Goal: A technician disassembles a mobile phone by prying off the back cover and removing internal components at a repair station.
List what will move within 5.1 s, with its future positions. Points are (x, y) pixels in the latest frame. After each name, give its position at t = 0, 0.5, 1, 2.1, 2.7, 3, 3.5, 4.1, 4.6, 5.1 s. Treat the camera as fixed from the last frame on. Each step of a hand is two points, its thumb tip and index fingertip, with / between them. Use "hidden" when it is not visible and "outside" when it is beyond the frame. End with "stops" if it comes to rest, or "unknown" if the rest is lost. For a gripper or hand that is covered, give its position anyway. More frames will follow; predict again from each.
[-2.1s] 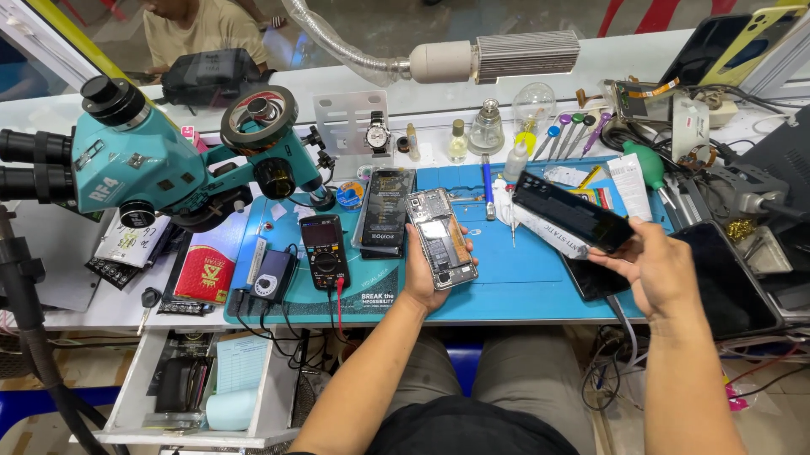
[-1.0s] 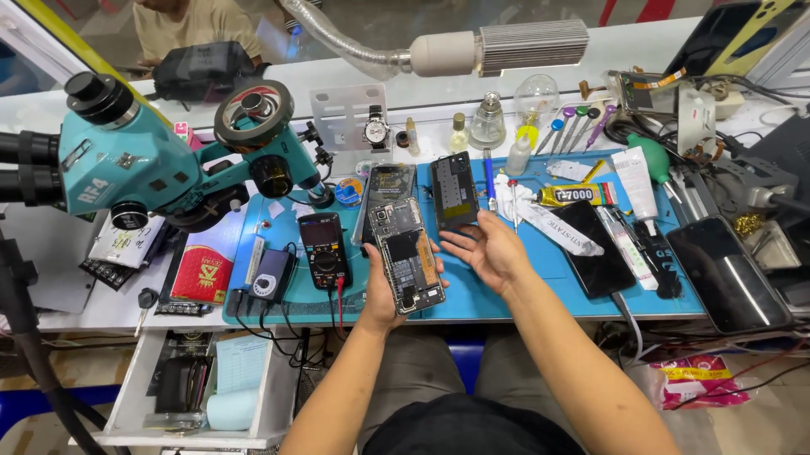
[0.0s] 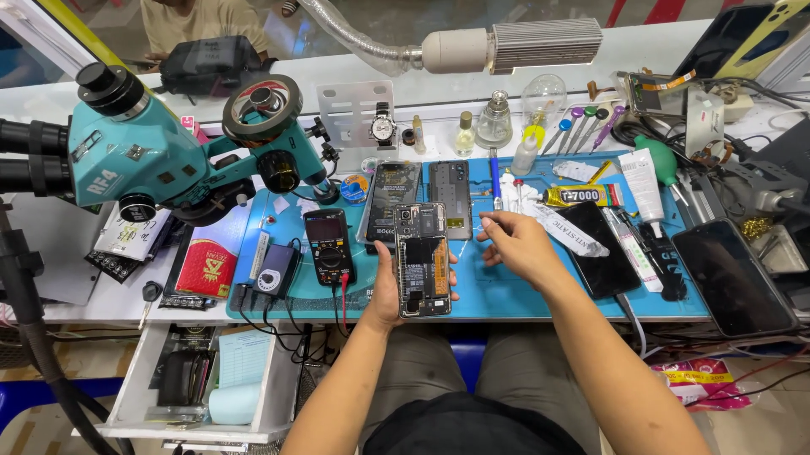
opened phone with exposed internals: (423, 259) (426, 262) (479, 267) (498, 272) (514, 280) (515, 278) (515, 280) (510, 276) (503, 264) (502, 264)
green rubber air blower: (658, 161) (658, 161) (660, 161) (766, 125) (570, 219) (572, 211) (568, 227) (665, 177) (632, 198) (643, 207)
left hand: (378, 239)/(451, 248) (380, 242)/(449, 248) (473, 252)/(494, 243) (502, 263)/(514, 248) (526, 276)/(527, 262) (527, 276)/(530, 262) (528, 275)/(531, 261) (512, 270)/(528, 257) (480, 246)/(524, 245) (471, 243)/(524, 245)
right hand: (487, 220)/(481, 217) (564, 219)/(549, 250) (673, 182)/(679, 161) (738, 145)/outside (651, 185)/(544, 212) (661, 172)/(551, 198) (635, 181)/(562, 227) (704, 161)/(700, 164) (632, 221)/(647, 185) (614, 214)/(608, 212)

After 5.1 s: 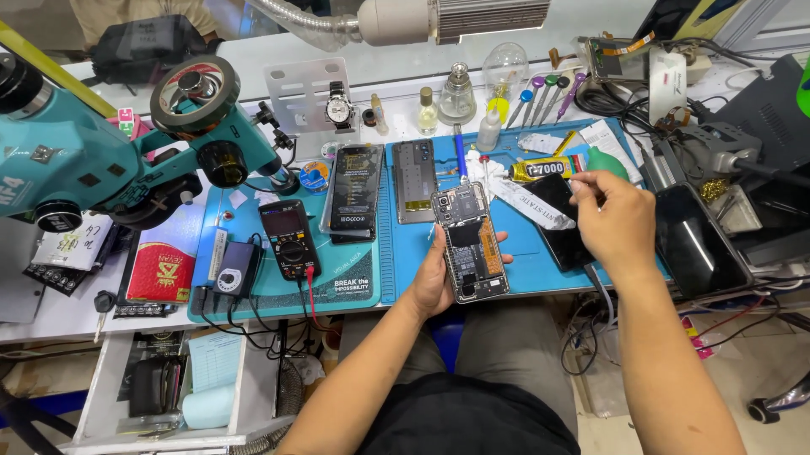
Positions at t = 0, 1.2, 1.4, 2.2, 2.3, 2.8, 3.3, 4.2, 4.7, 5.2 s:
opened phone with exposed internals: (471, 243) (446, 224) (444, 224) (448, 244) stops
red-capped precision screwdriver: (486, 182) (486, 182) (486, 182) (486, 182) (486, 182) (486, 182) (486, 182) (486, 182) (490, 174) (530, 182)
left hand: (437, 224)/(493, 222) (424, 225)/(441, 201) (432, 228)/(441, 208) (426, 237)/(445, 245) (422, 244)/(446, 248) (451, 269)/(448, 224) (423, 222)/(441, 216) (455, 270)/(464, 227) (451, 271)/(448, 224) (461, 265)/(462, 211)
right hand: (580, 184)/(574, 182) (475, 270)/(472, 270) (478, 267)/(482, 248) (496, 262)/(488, 251) (496, 264)/(489, 254) (490, 267)/(485, 257) (506, 265)/(501, 251) (530, 214)/(534, 211) (499, 195)/(501, 183) (524, 205)/(548, 147)

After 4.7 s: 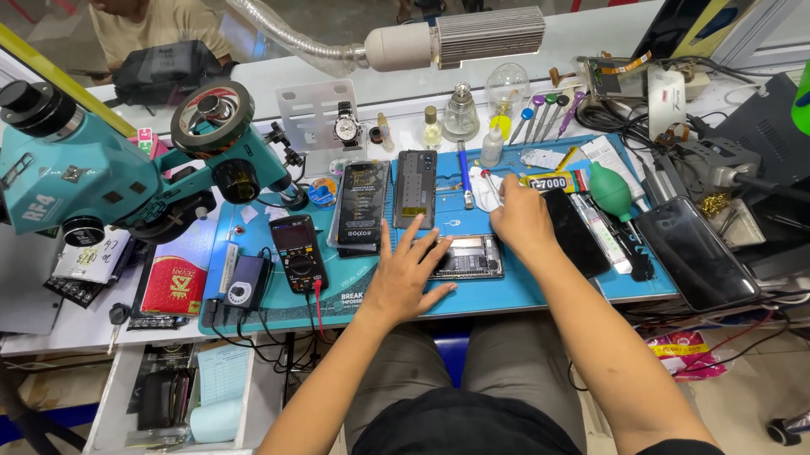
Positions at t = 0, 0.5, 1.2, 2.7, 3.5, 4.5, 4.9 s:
red-capped precision screwdriver: (494, 190) (535, 197) (521, 210) (516, 216) hidden (505, 224) (509, 216)
left hand: (457, 284)/(454, 238) (467, 279)/(467, 226) (466, 260)/(452, 215) (454, 225)/(450, 219) (451, 202)/(444, 209) (490, 262)/(481, 250) (485, 252)/(482, 245)
right hand: (503, 210)/(505, 198) (527, 219)/(550, 163) (512, 222)/(522, 204) (507, 229)/(519, 210) (502, 224)/(516, 215) (500, 213)/(513, 206) (503, 220)/(514, 207)

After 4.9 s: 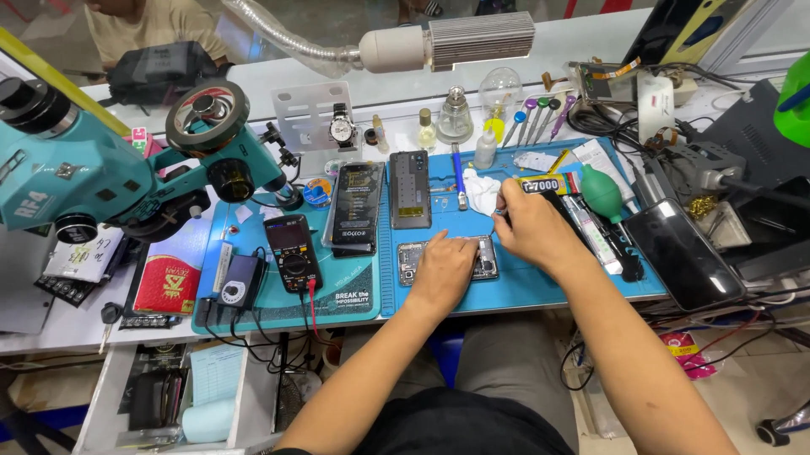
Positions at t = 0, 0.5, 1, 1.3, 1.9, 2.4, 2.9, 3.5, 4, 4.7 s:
phone display panel with copper backing: (357, 206) (357, 206) (357, 206) (357, 206) (357, 206) (363, 194) (366, 199) (374, 178) (358, 200) (353, 207)
left hand: (476, 252)/(474, 245) (477, 302)/(478, 297) (480, 382)/(473, 401) (493, 397)/(469, 412) (380, 213)/(360, 212) (368, 228)/(360, 193) (343, 214)/(347, 159) (355, 203)/(348, 168) (348, 217)/(332, 181) (357, 227)/(348, 200)

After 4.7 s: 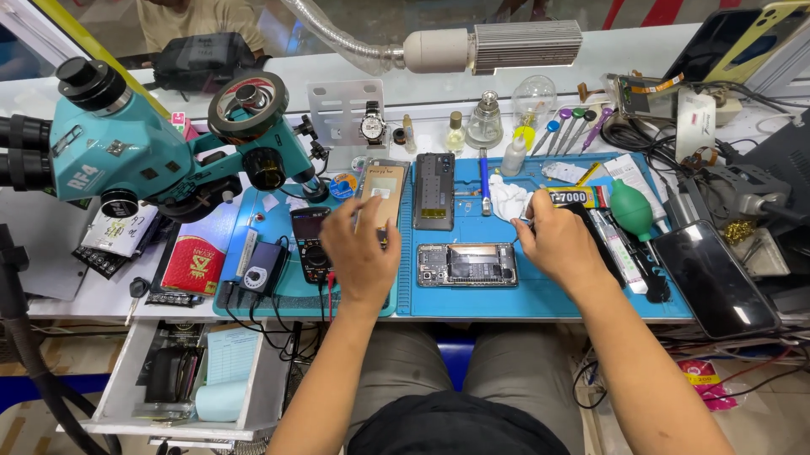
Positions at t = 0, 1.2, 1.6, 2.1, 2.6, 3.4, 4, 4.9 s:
white anti-static wrapper: hidden hidden hidden (540, 233) (608, 195) (595, 204) stops
left hand: (385, 222)/(378, 195) (408, 259)/(397, 231) (502, 242)/(509, 194) (511, 238)/(524, 203) (508, 239)/(522, 203) (511, 239)/(527, 206) stops
right hand: (516, 225)/(533, 219) (518, 225)/(516, 212) (508, 236)/(514, 205) (556, 258)/(596, 223) (632, 213)/(643, 209) (555, 260)/(604, 215) (553, 264)/(619, 208) (537, 239)/(566, 202)

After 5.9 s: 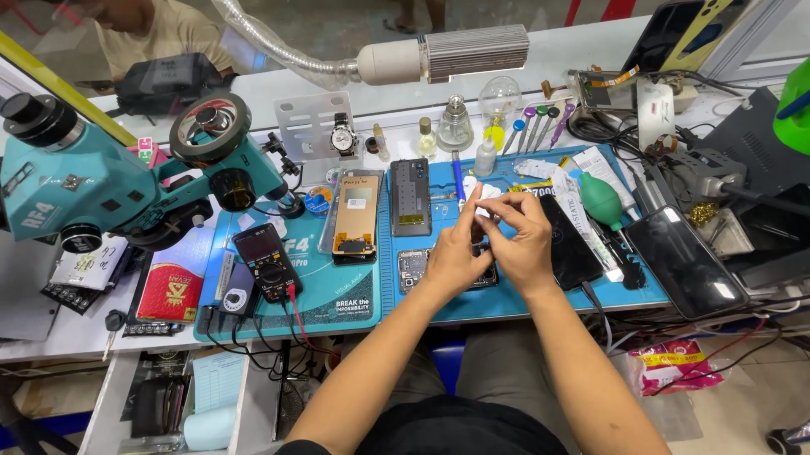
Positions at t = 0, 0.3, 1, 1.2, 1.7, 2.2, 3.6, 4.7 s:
red-capped precision screwdriver: (482, 221) (487, 229) (489, 231) (490, 229) (499, 229) (507, 226) (488, 249) (486, 248)
left hand: (491, 251)/(475, 186) (489, 245)/(466, 186) (479, 245)/(471, 194) (479, 244)/(476, 192) (475, 247)/(488, 198) (478, 245)/(489, 196) (434, 293)/(419, 232) (436, 298)/(425, 232)
right hand: (480, 214)/(479, 201) (482, 214)/(479, 198) (487, 213)/(486, 193) (495, 208)/(489, 191) (507, 217)/(506, 190) (521, 220)/(531, 192) (495, 242)/(490, 217) (486, 242)/(478, 226)

